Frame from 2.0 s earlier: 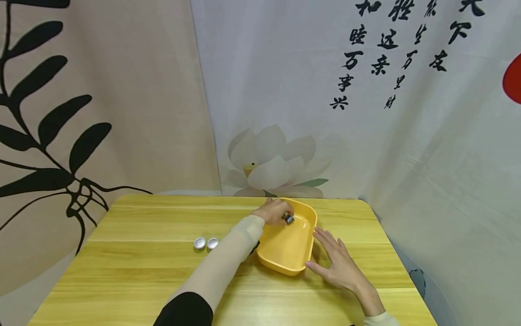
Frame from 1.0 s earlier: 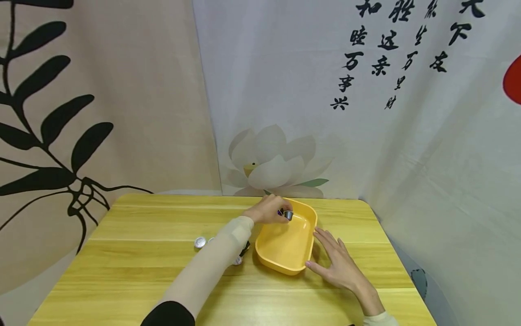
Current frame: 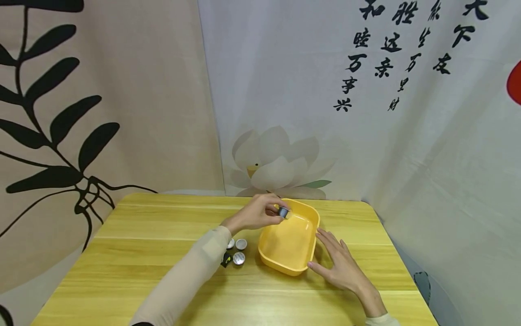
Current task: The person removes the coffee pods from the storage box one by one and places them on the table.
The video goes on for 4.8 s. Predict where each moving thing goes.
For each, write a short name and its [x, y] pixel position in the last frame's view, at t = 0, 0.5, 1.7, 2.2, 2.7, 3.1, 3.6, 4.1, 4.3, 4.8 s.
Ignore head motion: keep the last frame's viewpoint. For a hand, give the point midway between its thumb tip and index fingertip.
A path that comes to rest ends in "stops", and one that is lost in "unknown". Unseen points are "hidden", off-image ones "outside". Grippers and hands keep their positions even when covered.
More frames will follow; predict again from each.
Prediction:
dark coffee pod with silver lid: [282, 212] [277, 216] [255, 230] [241, 238] [226, 246] [222, 254] [223, 259] stops
left hand: [281, 215] [274, 218] [254, 231] [240, 240] [225, 249] [221, 256] [222, 262] stops

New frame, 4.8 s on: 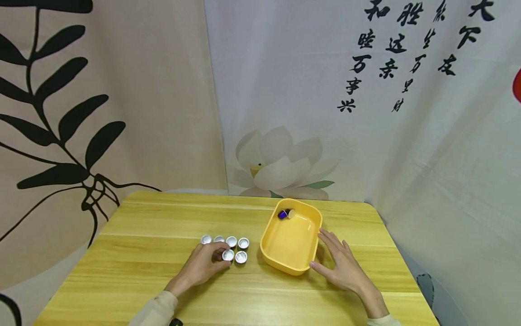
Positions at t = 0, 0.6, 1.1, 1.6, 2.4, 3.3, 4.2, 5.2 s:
left hand: [226, 258] [222, 258] [233, 241] [256, 224] [281, 214] [288, 211] [288, 220] [289, 220]

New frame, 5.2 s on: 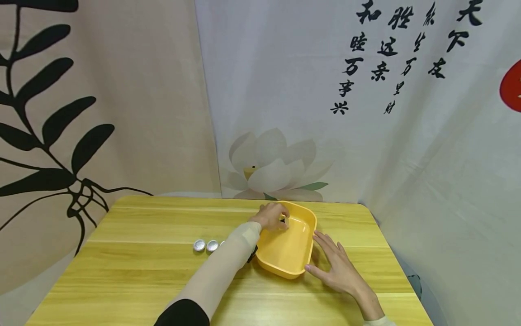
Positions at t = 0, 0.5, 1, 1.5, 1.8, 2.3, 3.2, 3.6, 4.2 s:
black coffee pod with silver lid: [284, 220] [283, 214] [279, 208] [272, 210] [261, 215] [242, 224] [210, 250] [208, 258] [207, 259]
left hand: [284, 223] [282, 213] [276, 208] [269, 210] [259, 216] [239, 226] [208, 252] [205, 258] [206, 261]

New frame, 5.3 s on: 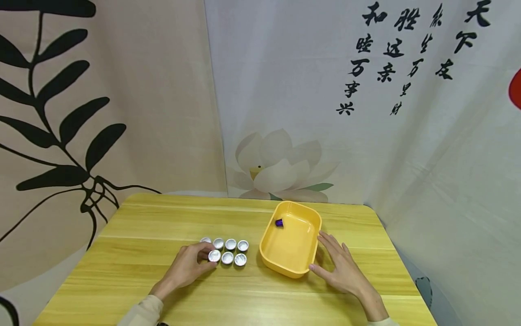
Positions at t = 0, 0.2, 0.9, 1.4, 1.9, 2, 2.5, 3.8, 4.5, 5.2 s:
left hand: [212, 259] [212, 258] [205, 255] [213, 240] [233, 231] [237, 230] [252, 224] [279, 221] stops

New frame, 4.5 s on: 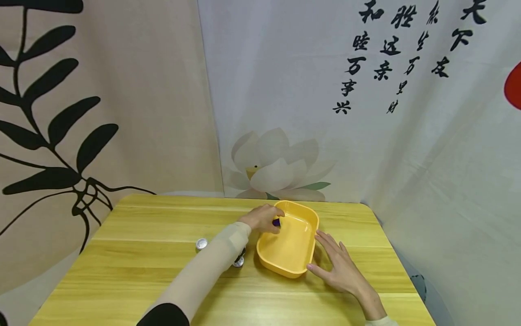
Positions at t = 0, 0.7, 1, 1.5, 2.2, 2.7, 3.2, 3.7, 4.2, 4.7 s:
purple coffee pod with silver lid: [276, 223] [277, 224] [278, 226] [279, 224] [278, 217] [275, 218] [251, 222] [231, 231] [211, 236] [194, 247]
left hand: [277, 223] [276, 224] [277, 226] [278, 223] [278, 216] [273, 217] [250, 223] [230, 233] [211, 238] [195, 248]

